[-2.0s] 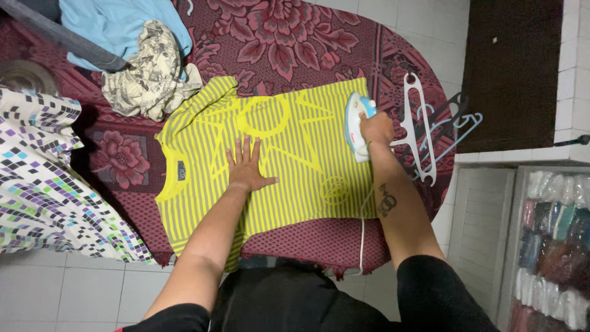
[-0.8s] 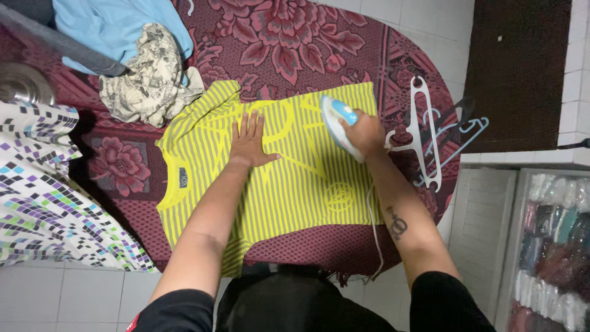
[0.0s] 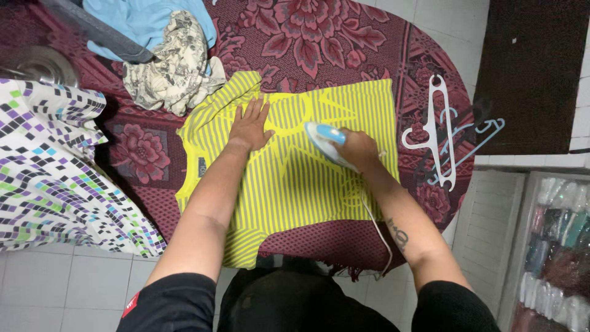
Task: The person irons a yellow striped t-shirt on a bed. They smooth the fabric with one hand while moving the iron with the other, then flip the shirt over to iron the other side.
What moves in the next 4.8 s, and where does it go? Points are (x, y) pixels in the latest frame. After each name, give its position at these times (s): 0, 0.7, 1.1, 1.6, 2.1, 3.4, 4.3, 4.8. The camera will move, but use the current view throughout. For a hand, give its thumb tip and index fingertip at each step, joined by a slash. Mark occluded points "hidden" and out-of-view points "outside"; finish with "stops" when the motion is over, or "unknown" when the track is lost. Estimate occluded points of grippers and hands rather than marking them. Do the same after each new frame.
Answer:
blue and white iron: (333, 146) (299, 169) (287, 194) (315, 185) (266, 201) (228, 176) (204, 186) (190, 168)
left hand: (272, 132)/(266, 103) (263, 200)/(240, 169) (258, 212)/(233, 175) (246, 235)/(219, 197) (228, 221)/(210, 193) (184, 128)/(182, 108) (182, 135)/(184, 118) (176, 122)/(180, 114)
right hand: (331, 145)/(339, 136) (293, 165)/(304, 157) (286, 199)/(292, 185) (311, 177)/(324, 171) (258, 194)/(273, 186) (218, 168)/(240, 164) (195, 189)/(211, 173) (184, 172)/(197, 158)

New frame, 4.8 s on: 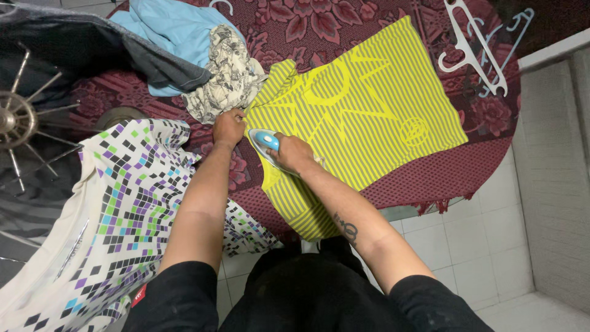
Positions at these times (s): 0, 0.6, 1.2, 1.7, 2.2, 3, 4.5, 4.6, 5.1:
blue and white iron: (272, 149) (291, 174) (309, 175) (279, 188) (288, 197) (283, 154) (368, 149) (362, 149) (389, 121)
left hand: (242, 122)/(243, 115) (244, 121)/(243, 116) (263, 177)/(248, 174) (271, 196)/(267, 201) (270, 197)/(266, 203) (270, 198)/(266, 204) (339, 166)/(318, 150) stops
right hand: (269, 153)/(275, 140) (288, 179)/(294, 163) (304, 181)/(308, 163) (278, 192)/(275, 174) (286, 201)/(283, 184) (272, 154)/(278, 137) (360, 152)/(365, 138) (356, 152)/(362, 138) (383, 118)/(393, 110)

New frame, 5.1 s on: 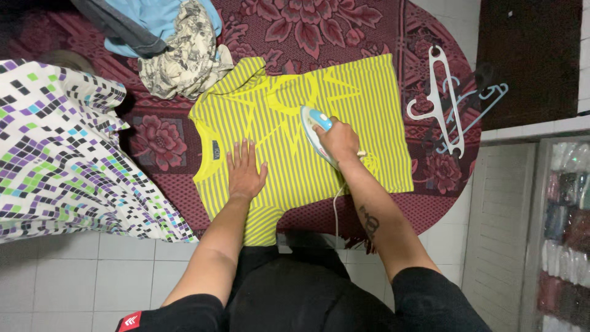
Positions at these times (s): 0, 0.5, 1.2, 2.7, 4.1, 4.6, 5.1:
blue and white iron: (322, 134) (375, 106) (365, 110) (361, 96) (417, 131) (435, 166) (421, 177)
left hand: (265, 165)/(250, 143) (268, 161)/(253, 139) (311, 133)/(293, 114) (308, 137)/(292, 118) (308, 137)/(291, 117) (312, 175)/(299, 146) (284, 204)/(292, 187)
right hand: (315, 130)/(328, 124) (369, 98)/(385, 92) (349, 112)/(358, 107) (351, 96)/(364, 88) (405, 127)/(416, 125) (428, 157)/(442, 160) (381, 173)/(403, 157)

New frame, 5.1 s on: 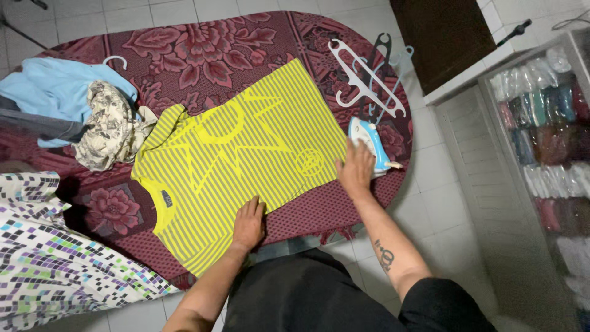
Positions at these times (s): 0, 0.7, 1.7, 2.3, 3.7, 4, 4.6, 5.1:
yellow striped t-shirt: (242, 157) (243, 153) (215, 81) (260, 180) (271, 191) (257, 195) (253, 190) (261, 223)
left hand: (260, 221)/(262, 203) (229, 211)/(231, 207) (32, 100)/(36, 93) (162, 254)/(172, 243) (196, 229)/(194, 222) (179, 227)/(172, 212) (124, 173)/(125, 166) (168, 210)/(169, 201)
right hand: (339, 162)/(351, 140) (316, 179)/(312, 169) (367, 41)/(361, 21) (369, 209)/(360, 197) (205, 176)/(180, 166) (213, 161)/(210, 151) (281, 140)/(284, 129) (338, 208)/(329, 192)

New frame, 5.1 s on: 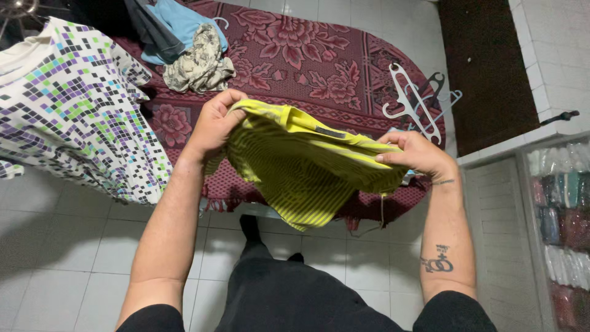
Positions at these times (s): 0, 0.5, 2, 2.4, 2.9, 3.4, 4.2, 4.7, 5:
yellow striped t-shirt: (304, 161) (306, 139) (309, 110) (300, 123) (293, 138) (293, 138) (309, 133) (311, 138) (310, 130)
left hand: (247, 109)/(249, 102) (222, 62)/(223, 56) (268, 82)/(265, 70) (251, 167)/(241, 167) (224, 192)/(216, 193) (222, 199)/(213, 197) (315, 140)/(310, 121) (325, 108)/(318, 87) (334, 103)/(325, 84)
right hand: (378, 160)/(372, 147) (417, 108)/(428, 95) (353, 94)/(362, 88) (337, 165)/(341, 160) (348, 195)/(351, 198) (344, 202)/(350, 204) (373, 125)/(372, 131) (375, 102)/(378, 107) (400, 87)/(404, 91)

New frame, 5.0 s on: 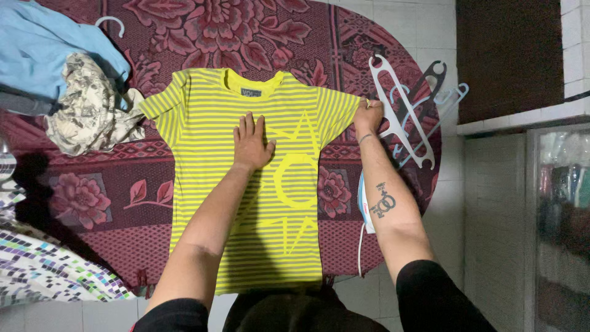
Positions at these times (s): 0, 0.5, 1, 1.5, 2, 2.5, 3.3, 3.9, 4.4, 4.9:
blue and white iron: (365, 199) (365, 199) (365, 199) (365, 199) (378, 188) (333, 203) (296, 152) (305, 123) (302, 118) (300, 134)
yellow striped t-shirt: (247, 177) (250, 172) (248, 170) (243, 176) (248, 191) stops
left hand: (274, 142)/(259, 115) (219, 116)/(195, 92) (155, 101)/(147, 97) (131, 99)/(114, 86) (237, 202)/(226, 178) (231, 214)/(216, 192) (231, 218)/(218, 194) stops
right hand: (362, 98)/(367, 102) (362, 97)/(367, 97) (297, 99)/(305, 79) (289, 114)/(304, 92) (374, 181)/(397, 172) (324, 197)/(344, 193) (288, 143)/(307, 139) (298, 110)/(317, 109) (294, 106)/(315, 103) (291, 124)/(310, 118)

